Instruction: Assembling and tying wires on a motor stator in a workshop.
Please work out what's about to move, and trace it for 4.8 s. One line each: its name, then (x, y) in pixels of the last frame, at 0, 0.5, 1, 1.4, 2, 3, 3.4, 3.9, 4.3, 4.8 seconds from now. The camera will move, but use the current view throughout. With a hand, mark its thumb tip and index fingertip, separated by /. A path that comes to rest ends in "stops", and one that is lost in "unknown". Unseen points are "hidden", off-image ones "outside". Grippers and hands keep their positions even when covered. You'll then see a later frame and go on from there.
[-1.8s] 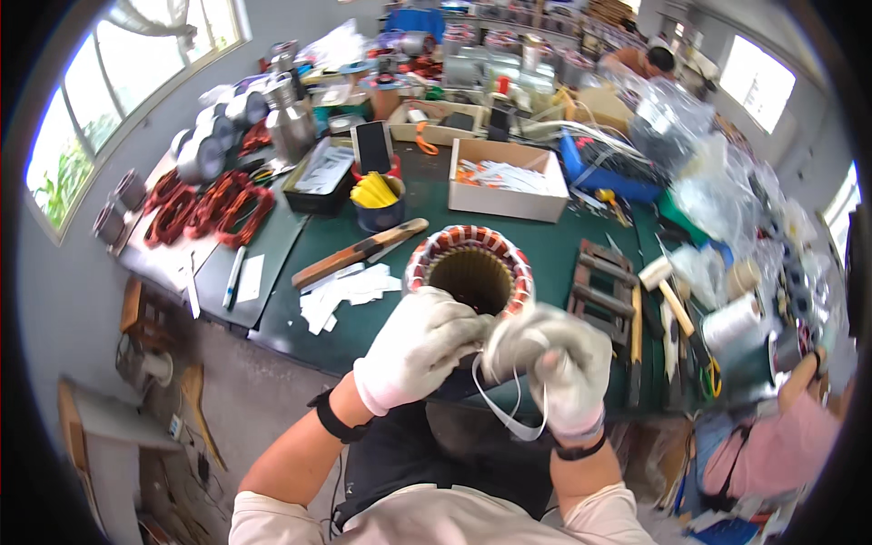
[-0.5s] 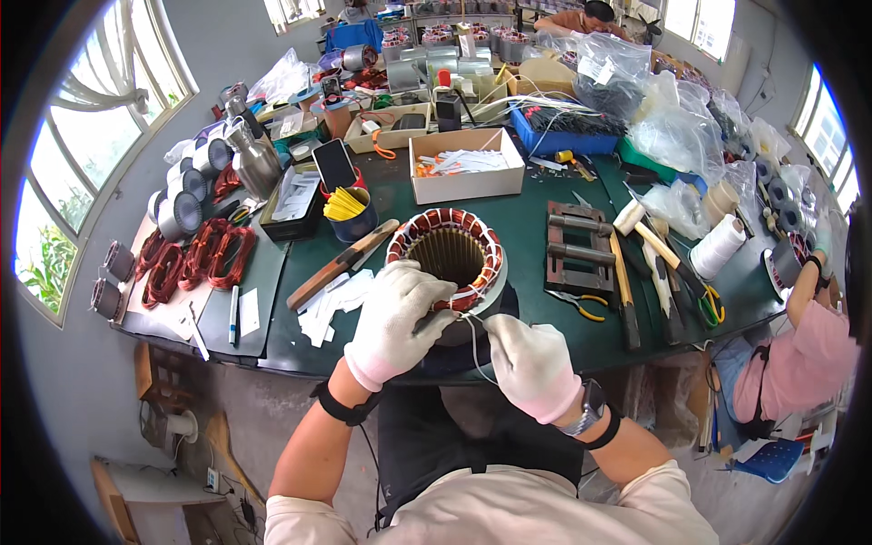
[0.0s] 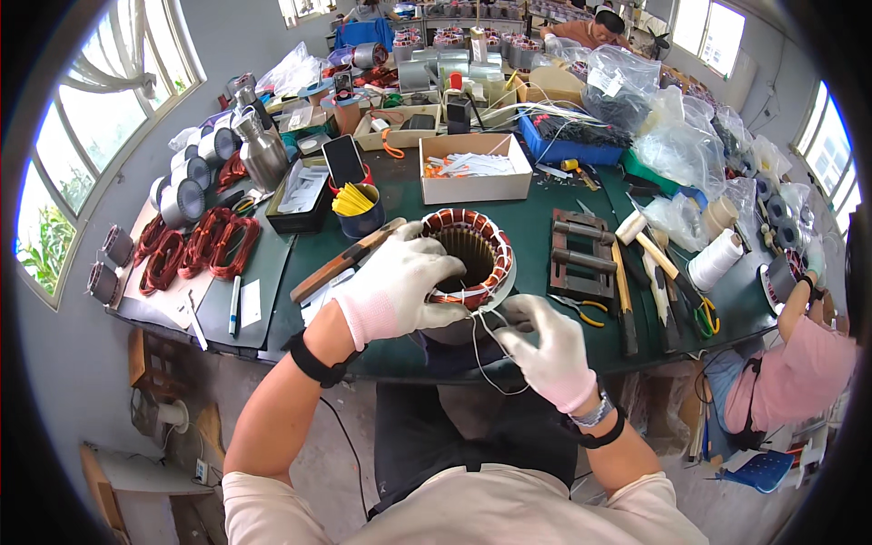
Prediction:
white lacing cord: (481, 360) (475, 350) (505, 326) (515, 353) (509, 364) (477, 339) (507, 378) (493, 351) (491, 347) (480, 349)
thin metal lacing hook: (496, 316) (476, 301) hidden hidden hidden hidden hidden (491, 306) (489, 300) (493, 310)
left hand: (452, 314)/(458, 272) (449, 309)/(465, 244) (460, 313)/(474, 284) (460, 314)/(474, 286) (462, 314)/(474, 290) (474, 321)/(479, 292) (461, 315)/(464, 291) (458, 315)/(465, 288) (461, 314)/(462, 272) (463, 315)/(461, 266)
right hand: (500, 333)/(507, 307) (489, 318)/(480, 301) (518, 346)/(513, 325) (608, 433)/(571, 428) (550, 393)/(542, 387) (502, 336)/(497, 349) (558, 325)/(552, 301) (512, 302)/(510, 292) (494, 299)/(500, 275) (504, 297)/(520, 270)

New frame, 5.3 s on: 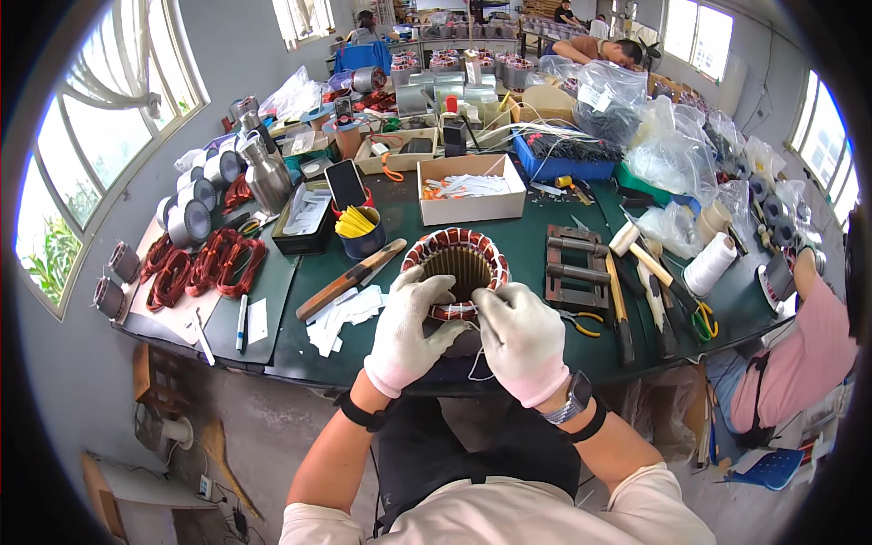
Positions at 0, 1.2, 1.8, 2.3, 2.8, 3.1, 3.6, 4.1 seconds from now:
white lacing cord: (476, 365) (484, 337) (504, 380) (501, 363) (495, 322) (480, 337) (556, 379) (512, 370)
left hand: (455, 326)/(447, 280) (453, 328)/(432, 282) (457, 324)/(457, 297) (462, 326)/(459, 302) (472, 322)/(465, 303) (458, 328)/(453, 304) (459, 282)/(463, 276) (440, 284)/(448, 275)
right hand: (485, 313)/(488, 292) (509, 355)/(508, 339) (548, 426)/(545, 422) (509, 390)/(483, 406) (486, 344)/(494, 352) (480, 356)/(478, 356) (672, 409)/(672, 402) (623, 273)/(621, 267)

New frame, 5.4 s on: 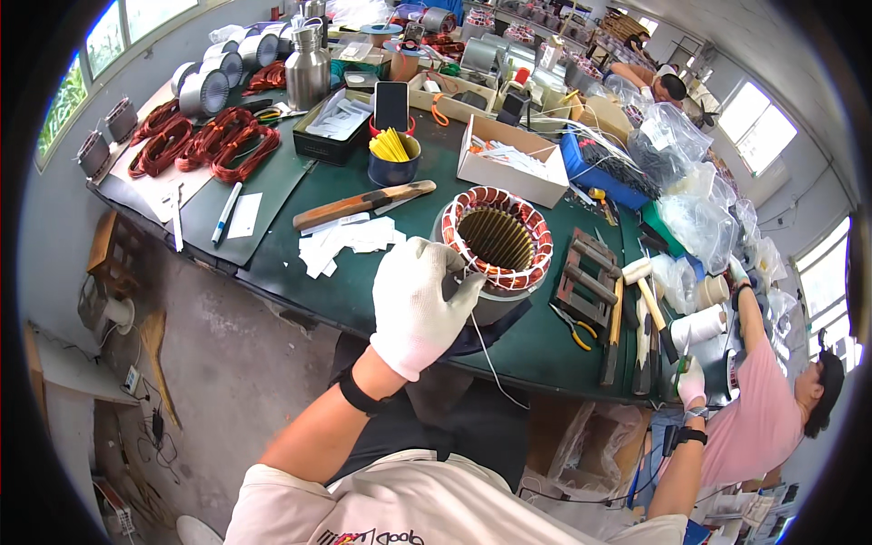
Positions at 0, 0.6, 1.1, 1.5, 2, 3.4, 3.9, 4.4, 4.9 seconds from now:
white lacing cord: (490, 365) (481, 365) (476, 356) (474, 357) (475, 359) hidden hidden hidden hidden
green-handled scissors: (680, 368) (582, 362) (537, 336) (533, 343) (516, 330) (570, 471) (633, 371) (628, 331) (628, 331)
left hand: (474, 281)/(459, 273) (466, 283)/(459, 282) (468, 288)/(463, 281) (461, 290)/(457, 284) (459, 292)/(457, 287) (562, 368)/(566, 362) (344, 301)/(344, 288) (320, 298)/(319, 282) (326, 299)/(327, 284)
right hand: (679, 376)/(684, 359) (559, 391)/(567, 340) (522, 373)/(530, 335) (522, 379)/(527, 345) (508, 363)/(508, 338) (550, 475)/(555, 461) (614, 379)/(628, 370) (615, 271)/(622, 267) (603, 223)/(604, 226)

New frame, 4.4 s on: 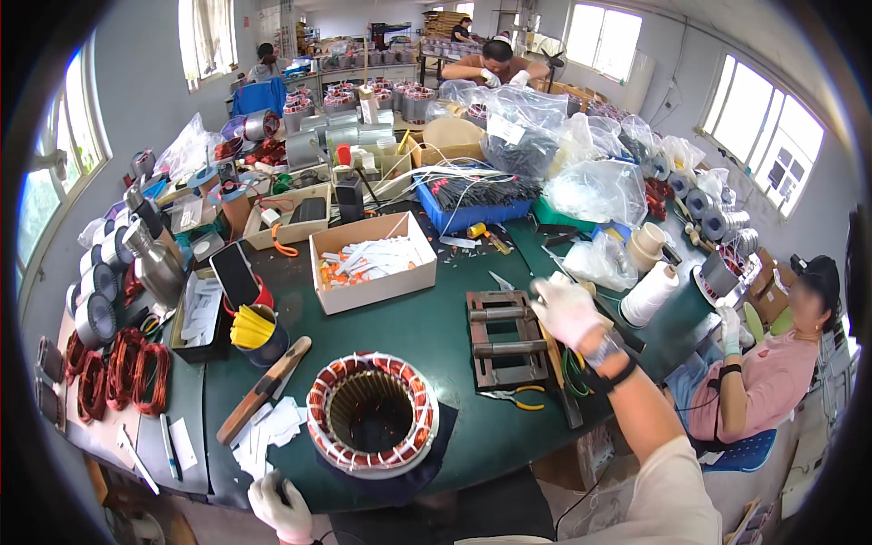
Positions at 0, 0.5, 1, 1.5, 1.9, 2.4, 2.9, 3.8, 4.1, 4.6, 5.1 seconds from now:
orange lighter: (499, 245) (500, 242) (511, 245) (427, 491) (417, 475) (417, 472) (414, 471) (488, 406) (493, 400) (494, 405) (499, 405)
left hand: (282, 485)/(272, 474) (286, 487)/(278, 475) (279, 481)/(272, 471) (347, 454)/(351, 423) (343, 456)/(347, 418) (354, 449)/(361, 411) (355, 450)/(362, 416) (390, 454)/(379, 431) (312, 461)/(289, 434) (306, 469)/(304, 463) (322, 500)/(309, 484)
right hand: (535, 305)/(540, 295) (502, 252)/(505, 252) (530, 275)/(519, 248) (430, 487)/(440, 470) (406, 468)/(424, 455) (407, 463)/(427, 457) (408, 465)/(427, 461) (488, 411)/(498, 396) (496, 418)/(502, 405) (493, 427)/(501, 425) (495, 463)/(501, 453)

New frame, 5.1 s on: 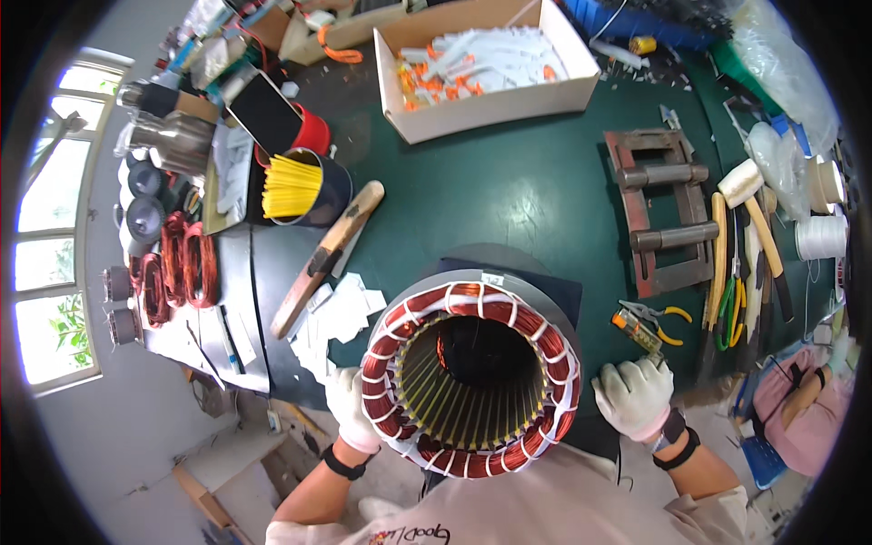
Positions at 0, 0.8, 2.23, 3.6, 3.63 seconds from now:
motor stator with copper windings: (471, 375) (471, 375) (471, 375) (510, 386) (511, 387)
round wooden shaping plug: (822, 185) (822, 185) hidden (528, 453) (527, 456)
left hand: (392, 388)/(379, 371) (383, 381)/(379, 365) (372, 432)/(367, 407) outside outside/(673, 542)
right hand: (597, 381)/(609, 374) (595, 395)/(604, 391) unknown

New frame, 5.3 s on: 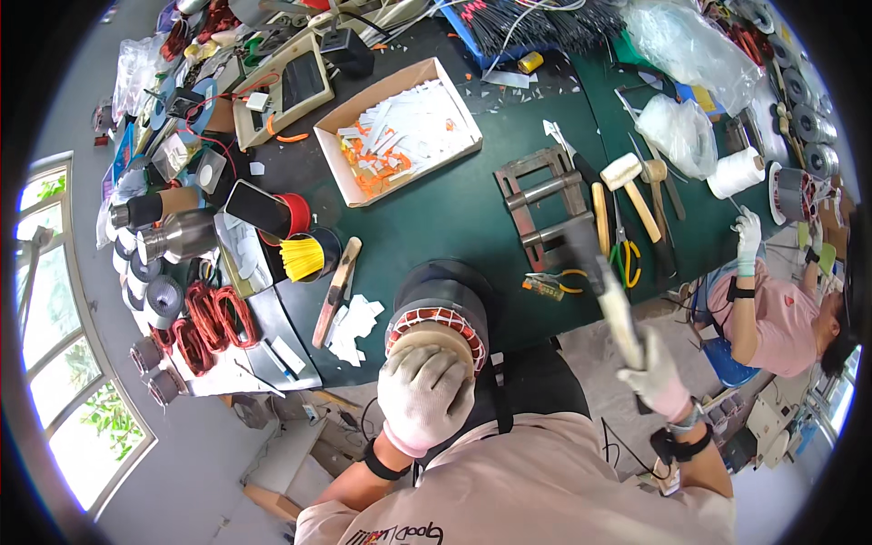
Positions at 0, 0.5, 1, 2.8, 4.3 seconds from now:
motor stator with copper windings: (439, 322) (430, 335) stops
wooden paddle with black tip: (613, 308) (456, 308) (460, 309) (512, 214) (486, 220)
left hand: (461, 383)/(463, 369) (451, 410)/(463, 397) (451, 404)/(459, 386) (457, 405)/(467, 385) (454, 402)/(463, 380)
right hand: (619, 366)/(635, 329) (521, 355)/(527, 337) (509, 365)/(512, 346) (525, 329)/(528, 311) (522, 322)/(528, 310)

